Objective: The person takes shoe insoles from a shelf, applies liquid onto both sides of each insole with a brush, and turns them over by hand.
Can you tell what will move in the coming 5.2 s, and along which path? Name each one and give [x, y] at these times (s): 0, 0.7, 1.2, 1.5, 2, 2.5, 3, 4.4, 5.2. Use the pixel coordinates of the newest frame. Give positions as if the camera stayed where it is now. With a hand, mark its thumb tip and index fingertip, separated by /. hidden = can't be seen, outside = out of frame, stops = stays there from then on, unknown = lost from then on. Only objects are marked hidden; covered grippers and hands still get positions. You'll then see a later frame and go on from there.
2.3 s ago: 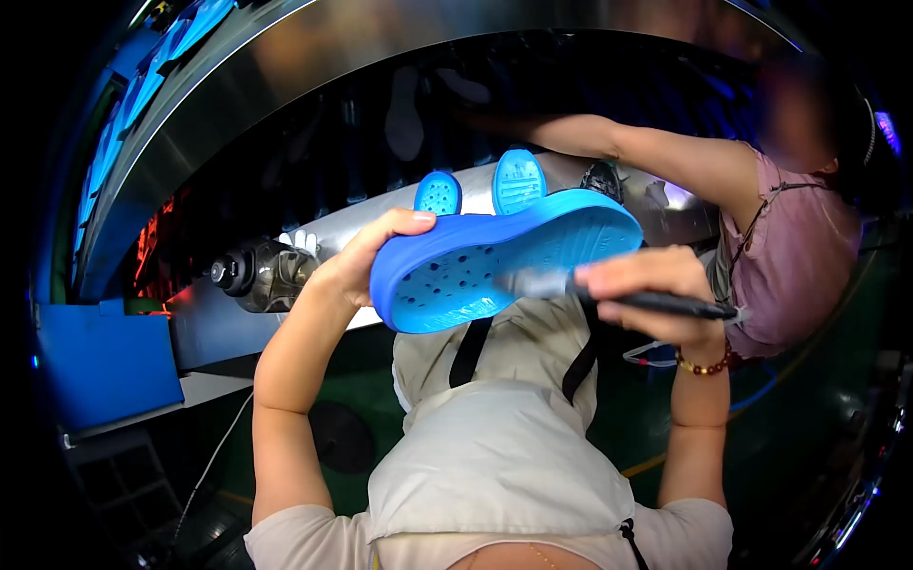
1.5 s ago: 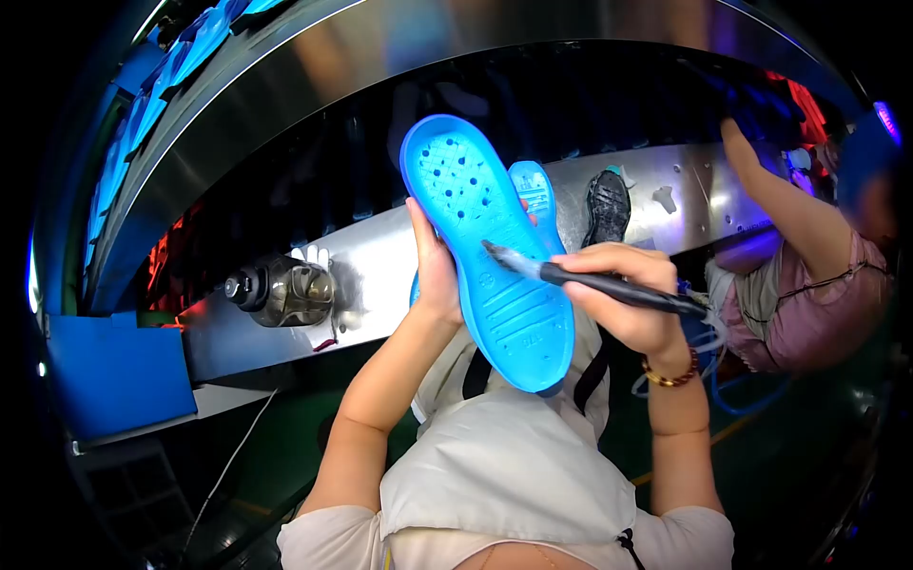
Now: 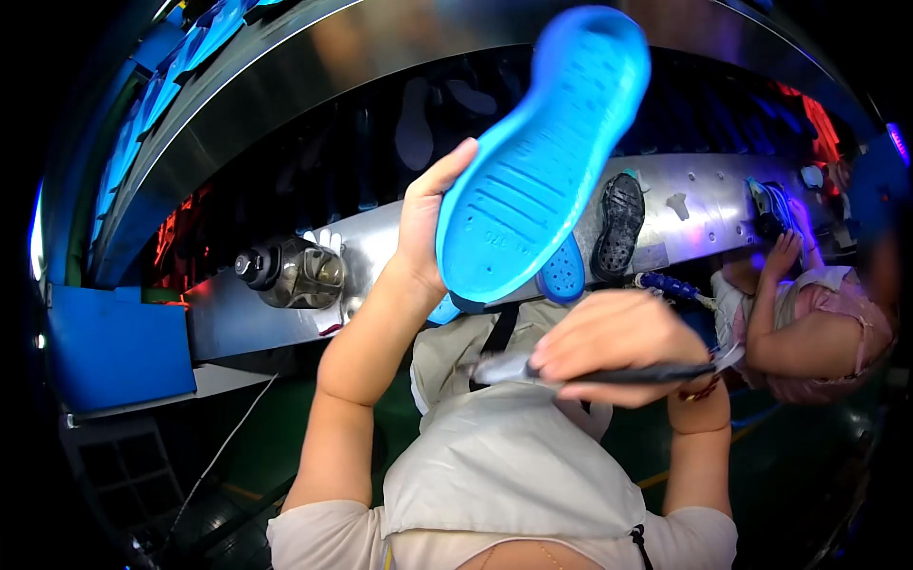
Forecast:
black-handled brush: [592, 373] [663, 309] [657, 263] [691, 223] [710, 238] [718, 237] [707, 234] [631, 275] [644, 313]
blue shoe insole: [542, 160] [552, 264] [553, 201] outside outside stops
blue shoe insole: [445, 309] [445, 309] [445, 309] [445, 309] [500, 204] hidden outside stops
blue shoe insole: [562, 271] [562, 271] [562, 271] [562, 271] [562, 271] [562, 271] [562, 231] [560, 238] [505, 175]
left hand: [452, 138]/[516, 139] [526, 228]/[537, 247] [486, 198]/[529, 194] outside [512, 239]/[462, 169] outside [557, 294]/[559, 289] [463, 213]/[558, 199] [390, 186]/[510, 131]
right hand: [566, 392]/[558, 377] [646, 331]/[633, 310] [652, 264]/[642, 245] [722, 237]/[702, 212] [732, 249]/[718, 231] [739, 246]/[724, 229] [730, 243]/[716, 226] [602, 289]/[593, 265] [629, 333]/[627, 308]

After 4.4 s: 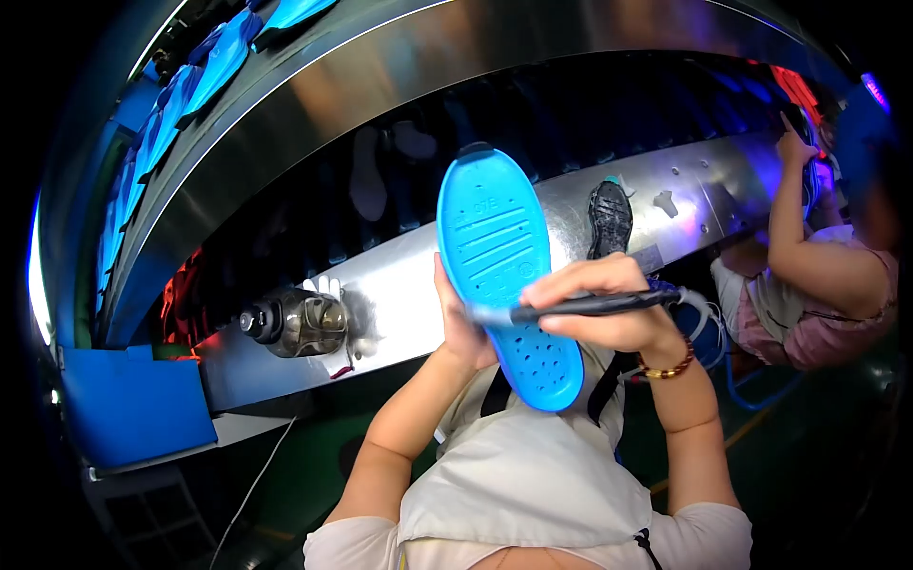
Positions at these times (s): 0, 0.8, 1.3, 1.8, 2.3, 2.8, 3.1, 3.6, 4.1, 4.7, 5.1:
black-handled brush: [578, 306] [597, 342] [585, 289] [612, 339] [623, 313] [561, 318] [585, 297] [631, 330] [584, 314] [596, 341] [601, 364]
blue shoe insole: [506, 278] [430, 231] [469, 173] [565, 284] [521, 309] [505, 304] [494, 288] [467, 252] [480, 193] [486, 193] [560, 286]
left hand: [419, 262]/[508, 234] [341, 253]/[440, 183] [390, 252]/[486, 196] [508, 267]/[540, 273] [448, 291]/[491, 279] [435, 247]/[524, 246] [402, 244]/[497, 224] [349, 231]/[435, 175] [405, 256]/[484, 200] [411, 213]/[472, 189] [511, 249]/[540, 257]
right hand: [550, 324]/[537, 303] [586, 362]/[576, 341] [598, 293]/[580, 270] [601, 358]/[589, 344] [615, 343]/[608, 326] [548, 325]/[541, 305] [569, 304]/[566, 289] [607, 353]/[602, 330] [587, 327]/[581, 300] [572, 360]/[566, 342] [588, 373]/[574, 366]

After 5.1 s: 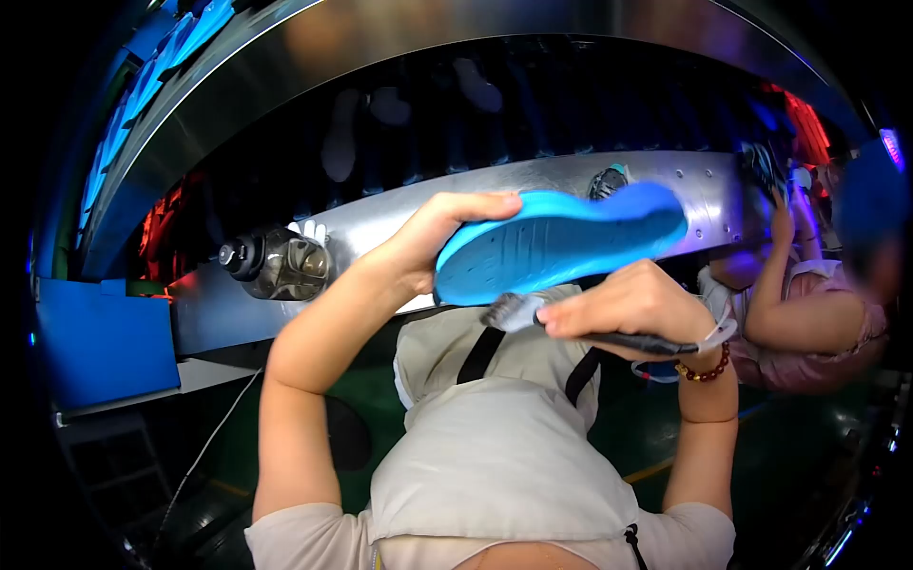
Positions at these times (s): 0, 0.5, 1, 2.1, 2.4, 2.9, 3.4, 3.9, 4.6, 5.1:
black-handled brush: [592, 329] [643, 298] [649, 254] [734, 252] [731, 271] [609, 198] [635, 228] [641, 273] [636, 301] [664, 321]
blue shoe insole: [559, 242] [542, 256] [554, 198] hidden hidden hidden hidden hidden hidden hidden
blue shoe insole: hidden hidden outside outside [542, 151] [562, 239] [564, 238] [515, 187] [536, 143] [606, 252]
left hand: [516, 195]/[540, 213] [512, 219]/[524, 231] [486, 195]/[515, 195] outside [528, 185]/[598, 189] [507, 195]/[575, 203] [498, 194]/[592, 203] [437, 173]/[548, 156] [472, 198]/[525, 172] [588, 200]/[597, 237]
right hand: [577, 338]/[565, 327] [629, 319]/[616, 295] [642, 250]/[633, 236] [743, 256]/[735, 227] [722, 269]/[724, 240] [589, 195]/[586, 181] [621, 237]/[616, 215] [624, 284]/[620, 260] [635, 310]/[629, 282] [665, 334]/[653, 320]

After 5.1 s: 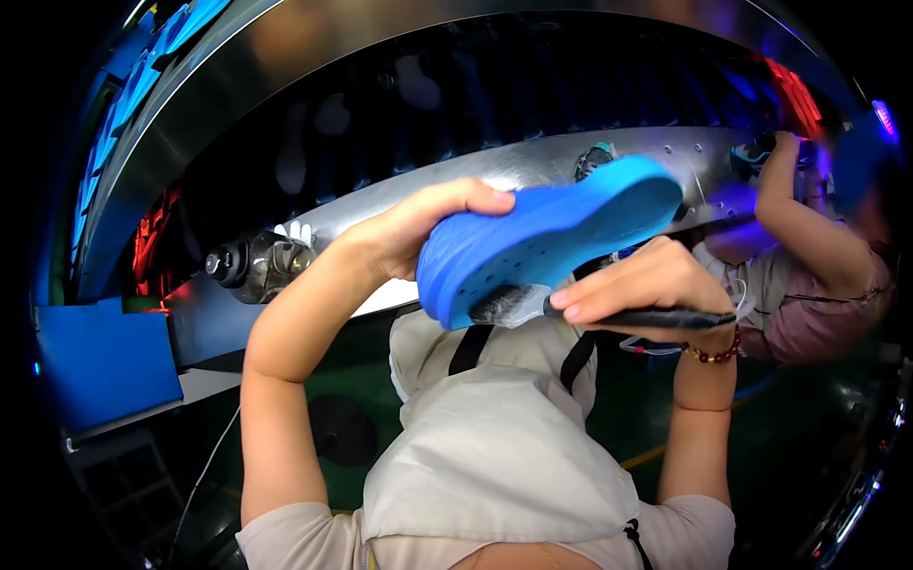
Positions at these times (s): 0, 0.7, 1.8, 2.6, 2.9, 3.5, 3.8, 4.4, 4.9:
black-handled brush: [599, 312] [643, 298] [610, 268] [598, 276] [605, 272] [681, 267] [685, 160] [769, 254] [724, 235]
blue shoe insole: [545, 239] [470, 201] [448, 138] [515, 112] [566, 189] [547, 231] [554, 195] hidden hidden
left hand: [499, 188]/[531, 225] [391, 165]/[456, 168] [331, 102]/[446, 70] [402, 130]/[475, 110] [493, 130]/[539, 161] [521, 174]/[526, 209] [507, 155]/[555, 180] unknown
right hand: [602, 326]/[584, 312] [624, 306]/[622, 280] [609, 292]/[606, 258] [576, 306]/[567, 276] [593, 307]/[584, 286] [658, 286]/[646, 261] [668, 175]/[662, 160] [789, 276]/[779, 247] [734, 255]/[732, 221]

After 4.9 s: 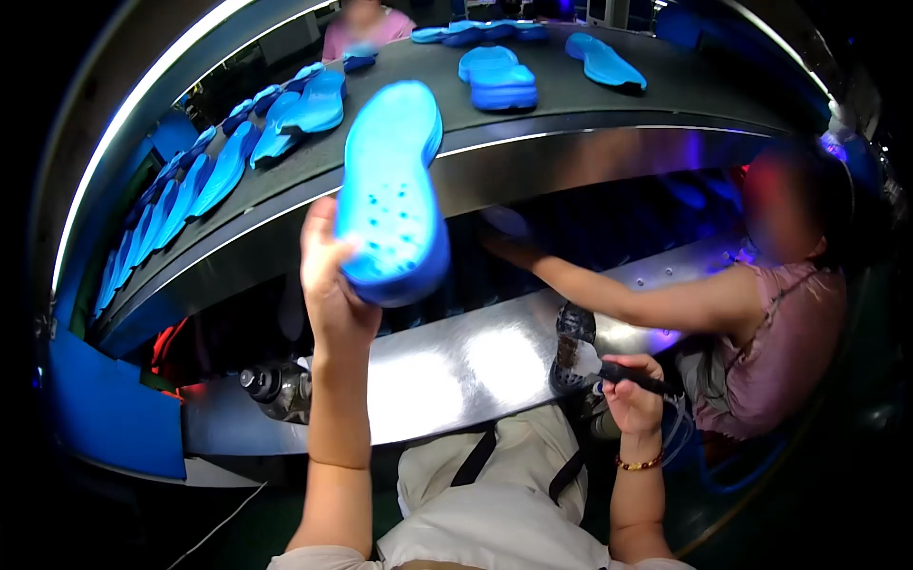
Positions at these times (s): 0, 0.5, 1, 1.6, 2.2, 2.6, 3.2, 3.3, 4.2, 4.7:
black-handled brush: [616, 372] [544, 333] [529, 422] [533, 399] [553, 394] [541, 388] [560, 415] [577, 426] [538, 398] [554, 424]
blue shoe insole: [392, 192] [496, 386] [467, 372] [471, 352] [428, 314] [448, 296] [524, 386] [517, 396] [485, 376] [448, 354]
left hand: [344, 229]/[347, 201] [436, 362]/[520, 366] [415, 350]/[487, 347] [409, 342]/[487, 327] [362, 319]/[445, 278] [394, 335]/[460, 303] [484, 359]/[512, 376] [485, 365]/[508, 381] [432, 334]/[504, 331] [385, 323]/[461, 298]
right hand: [625, 386]/[624, 359] [536, 335]/[534, 324] [515, 427]/[509, 415] [523, 404]/[514, 386] [543, 420]/[537, 402] [547, 397]/[540, 375] [560, 433]/[549, 422] [565, 436]/[554, 427] [529, 408]/[525, 393] [538, 440]/[530, 423]

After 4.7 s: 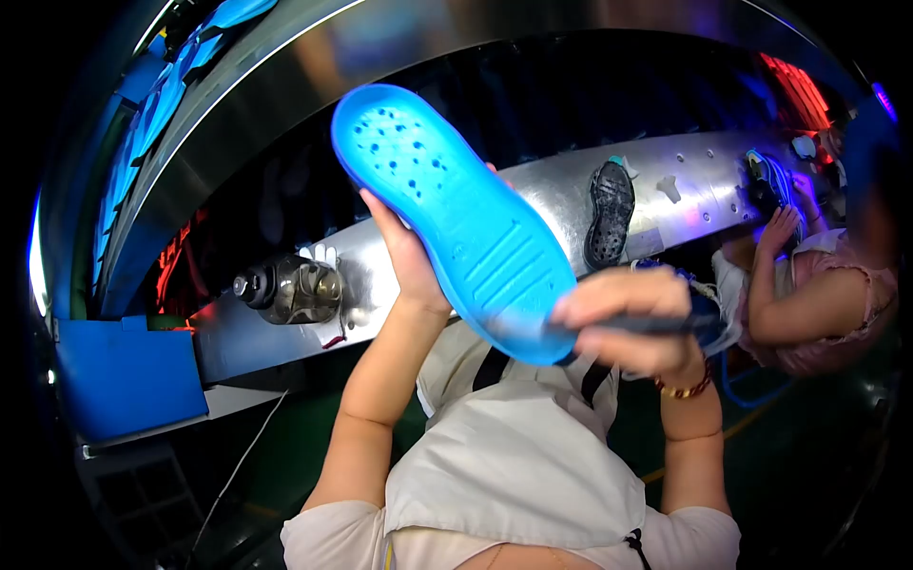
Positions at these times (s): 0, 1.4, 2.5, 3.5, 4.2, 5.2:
black-handled brush: [599, 326] [574, 386] [616, 300] [560, 252] [666, 224] [626, 205]
blue shoe insole: [456, 225] [547, 164] [526, 231] [516, 220] outside outside
blue shoe insole: hidden hidden hidden outside outside [556, 250]
left hand: [365, 190]/[469, 149] [421, 166]/[489, 163] [483, 225]/[505, 234] [492, 219]/[525, 217] outside [490, 219]/[588, 226]
right hand: [574, 347]/[566, 324] [549, 402]/[546, 385] [594, 315]/[588, 295] [545, 258]/[554, 229] [669, 225]/[660, 201] [623, 202]/[615, 187]

